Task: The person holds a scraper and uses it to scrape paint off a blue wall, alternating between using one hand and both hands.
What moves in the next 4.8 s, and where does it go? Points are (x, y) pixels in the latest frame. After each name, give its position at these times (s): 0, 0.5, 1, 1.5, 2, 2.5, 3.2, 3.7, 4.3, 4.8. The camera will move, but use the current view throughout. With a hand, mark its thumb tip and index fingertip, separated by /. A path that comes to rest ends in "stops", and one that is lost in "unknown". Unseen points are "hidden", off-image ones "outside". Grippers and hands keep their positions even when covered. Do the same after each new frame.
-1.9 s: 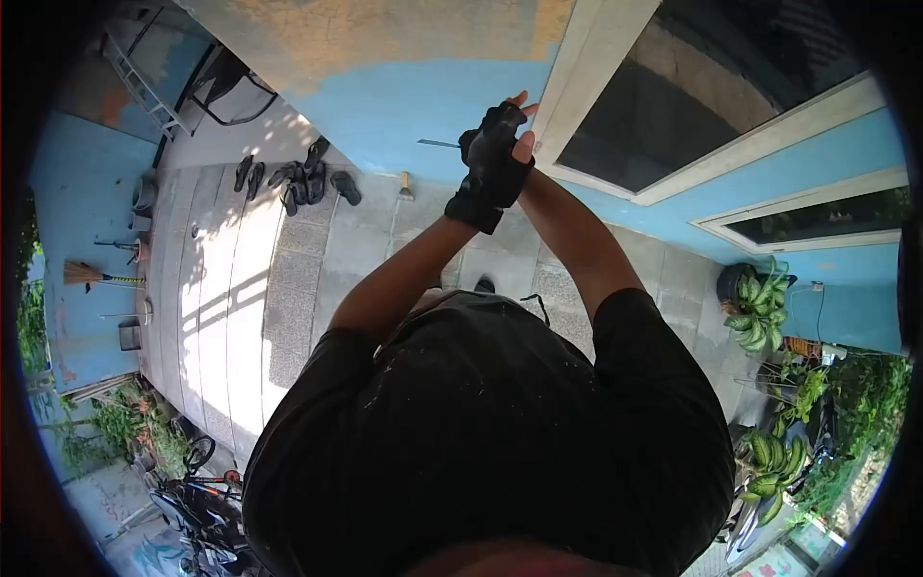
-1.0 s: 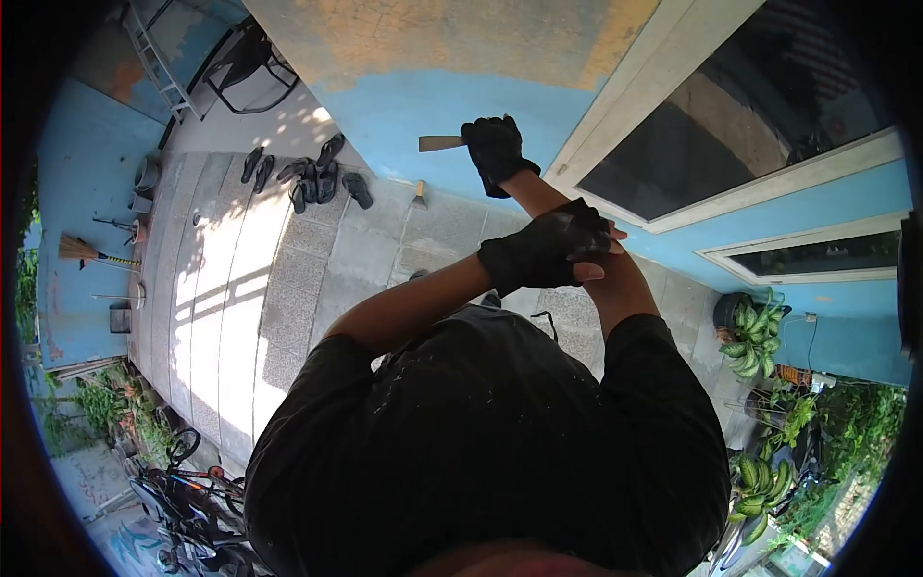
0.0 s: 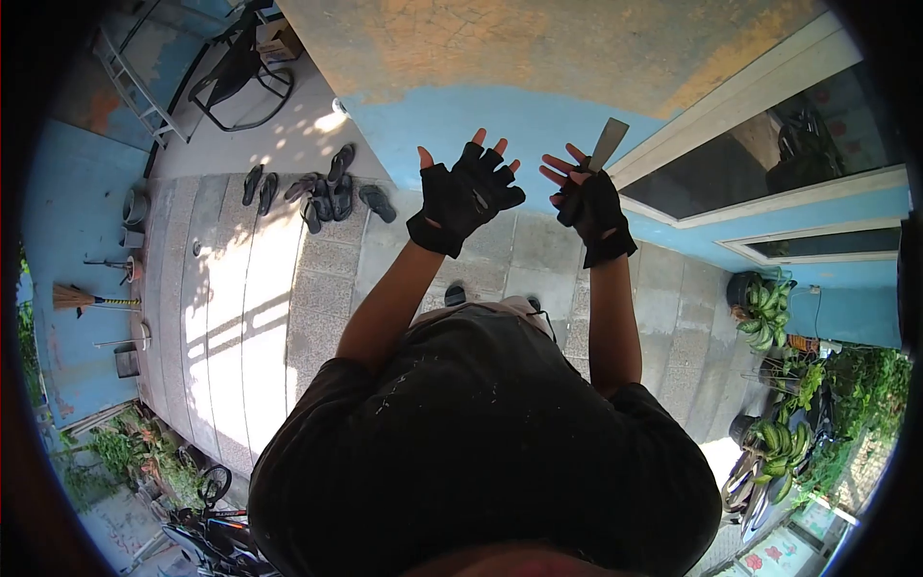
metal paint scraper with black handle: (600, 154) (585, 144) (581, 146) (522, 116) (507, 115) (521, 130) (526, 135) (561, 164) (572, 107) (665, 106)
left hand: (418, 147)/(489, 132) (476, 143)/(531, 153) (558, 187)/(554, 171) (539, 162)/(533, 150) (517, 159)/(511, 157) (522, 177)/(518, 168) (522, 182)/(515, 171) (547, 199)/(547, 179) (566, 131)/(577, 146) (673, 133)/(677, 126)
right hand: (575, 172)/(566, 148) (566, 163)/(553, 126) (557, 160)/(552, 137) (614, 157)/(545, 131) (570, 155)/(514, 144) (606, 155)/(535, 137) (642, 157)/(566, 121) (554, 171)/(528, 140) (568, 172)/(559, 153) (674, 160)/(673, 148)

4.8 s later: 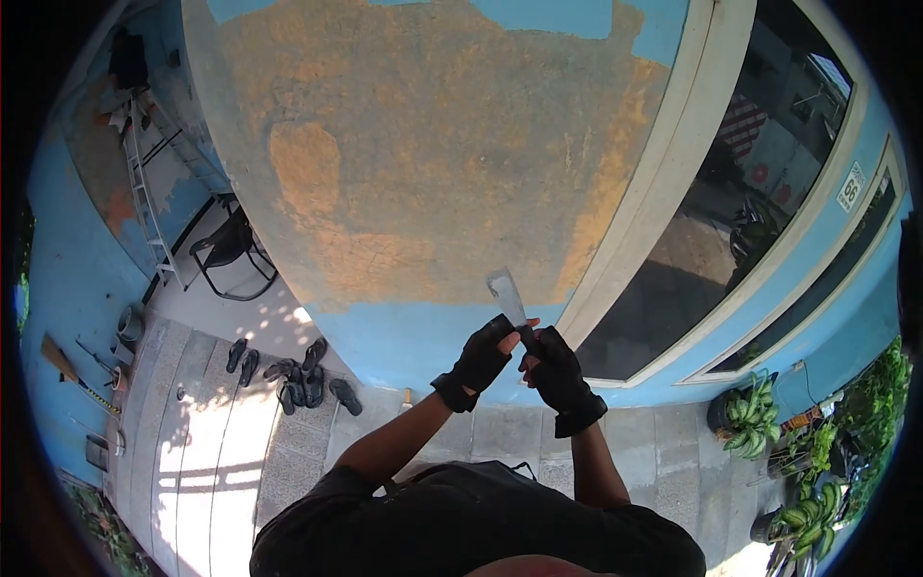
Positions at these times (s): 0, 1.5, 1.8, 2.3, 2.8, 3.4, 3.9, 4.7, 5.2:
metal paint scraper with black handle: (513, 310) (521, 69) (523, 72) (524, 71) (530, 73) (523, 61) (519, 66) (515, 62) (506, 57)
left hand: (516, 334)/(530, 323) (514, 42)/(534, 62) (512, 42)/(532, 59) (509, 41)/(529, 57) (513, 44)/(534, 59) (508, 39)/(526, 54) (508, 38)/(524, 53) (511, 30)/(523, 51) (497, 29)/(509, 50)
right hand: (530, 354)/(528, 344) (537, 75)/(536, 56) (535, 80)/(539, 67) (534, 76)/(541, 67) (543, 78)/(549, 66) (532, 76)/(540, 66) (527, 77)/(536, 67) (519, 71)/(530, 65) (510, 72)/(521, 63)

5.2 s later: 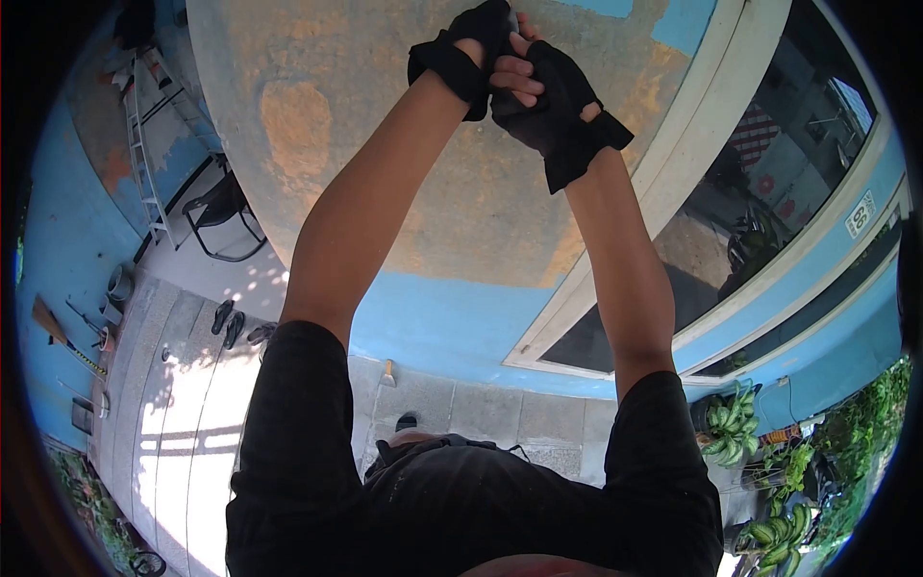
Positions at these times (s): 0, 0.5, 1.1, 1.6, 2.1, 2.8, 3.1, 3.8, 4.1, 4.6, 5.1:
metal paint scraper with black handle: (513, 23) (507, 16) (500, 0) (501, 7) (500, 17) (501, 8) (501, 4) hidden hidden hidden (486, 3)
right hand: (516, 37)/(529, 29) (510, 28)/(529, 23) (504, 16)/(517, 14) (504, 21)/(516, 18) (500, 25)/(513, 20) (503, 6)/(512, 2) (502, 12)/(509, 8) (492, 5)/(500, 2) outside outside/(492, 1) (483, 12)/(500, 8)

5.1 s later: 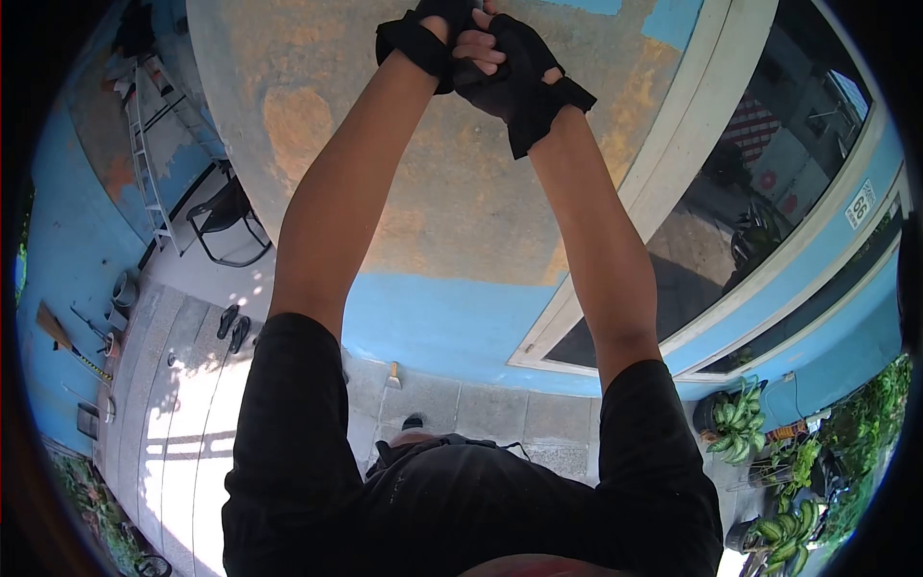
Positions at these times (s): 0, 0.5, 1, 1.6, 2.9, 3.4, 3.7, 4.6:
metal paint scraper with black handle: (477, 6) outside outside (477, 0) (420, 346) (401, 335) (405, 334) (518, 353)
left hand: outside outside outside outside/(472, 0) (433, 360)/(447, 370) (382, 355)/(406, 364) (395, 356)/(413, 362) (495, 377)/(517, 385)
right hand: (474, 15)/(490, 10) (478, 6)/(493, 3) (477, 6)/(481, 1) (474, 8)/(491, 7) (424, 359)/(433, 348) (390, 354)/(404, 347) (393, 356)/(403, 352) (510, 383)/(520, 359)

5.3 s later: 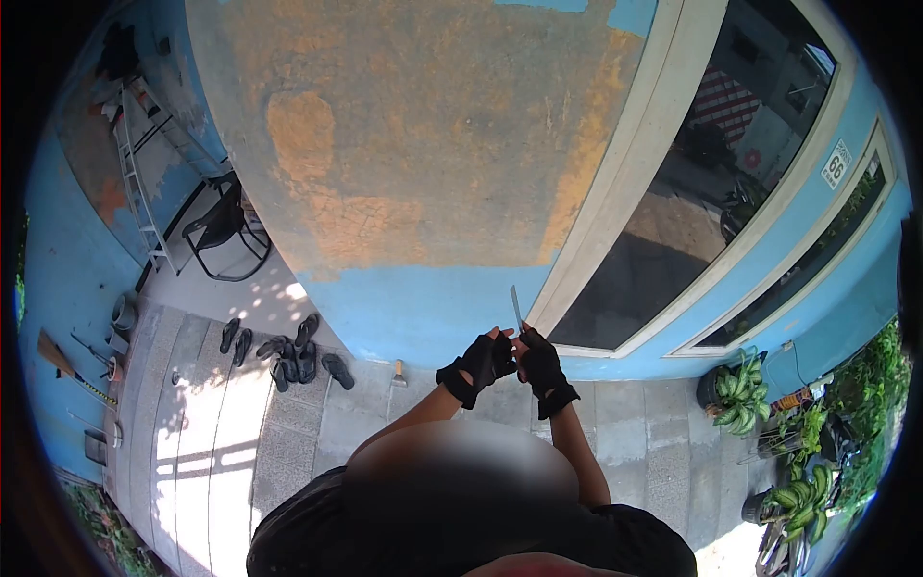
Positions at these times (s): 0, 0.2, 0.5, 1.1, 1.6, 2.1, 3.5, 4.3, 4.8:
metal paint scraper with black handle: (519, 317) (496, 309) (489, 225) (499, 26) (493, 18) (494, 18) (497, 25) (494, 25) (482, 17)
left hand: (494, 327)/(516, 332) (493, 310)/(516, 317) (493, 227)/(511, 241) (499, 19)/(511, 33) (486, 7)/(498, 22) (488, 7)/(501, 22) (489, 5)/(507, 38) (481, 1)/(502, 39) (476, 2)/(488, 35)
right hand: (517, 341)/(518, 324) (502, 340)/(497, 323) (514, 257)/(506, 275) (515, 42)/(518, 31) (505, 32)/(506, 22) (506, 34)/(505, 29) (504, 30)/(510, 36) (500, 32)/(506, 32) (489, 28)/(492, 35)

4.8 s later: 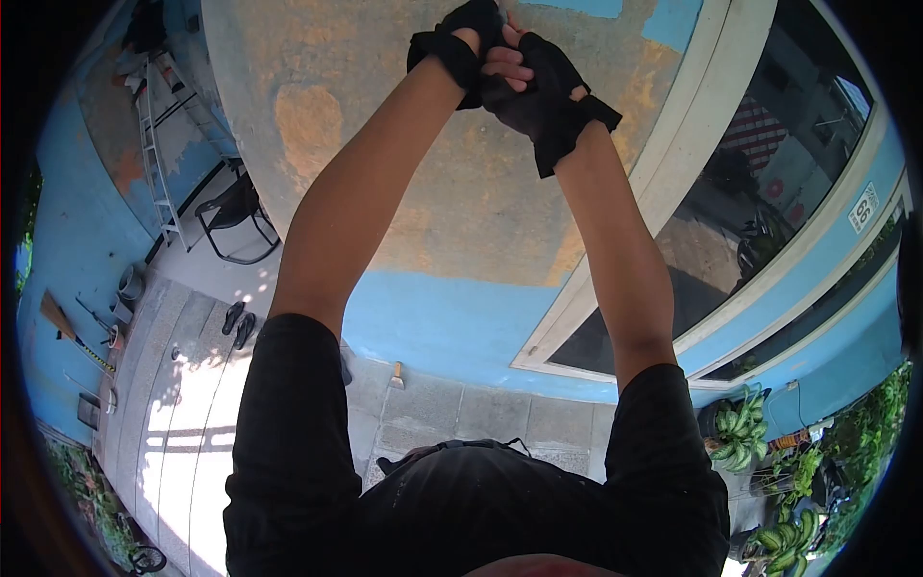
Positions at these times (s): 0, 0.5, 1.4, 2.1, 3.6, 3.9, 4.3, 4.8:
left hand: outside/(508, 36) outside/(516, 35) outside/(508, 32) outside/(514, 25) outside/(516, 12) outside/(511, 20) (517, 1)/(535, 30) outside/(535, 30)
right hand: (509, 28)/(512, 36) (514, 29)/(513, 26) (515, 24)/(518, 30) (516, 26)/(520, 28) (528, 29)/(529, 26) (532, 31)/(539, 39) (539, 27)/(548, 37) (536, 28)/(548, 42)

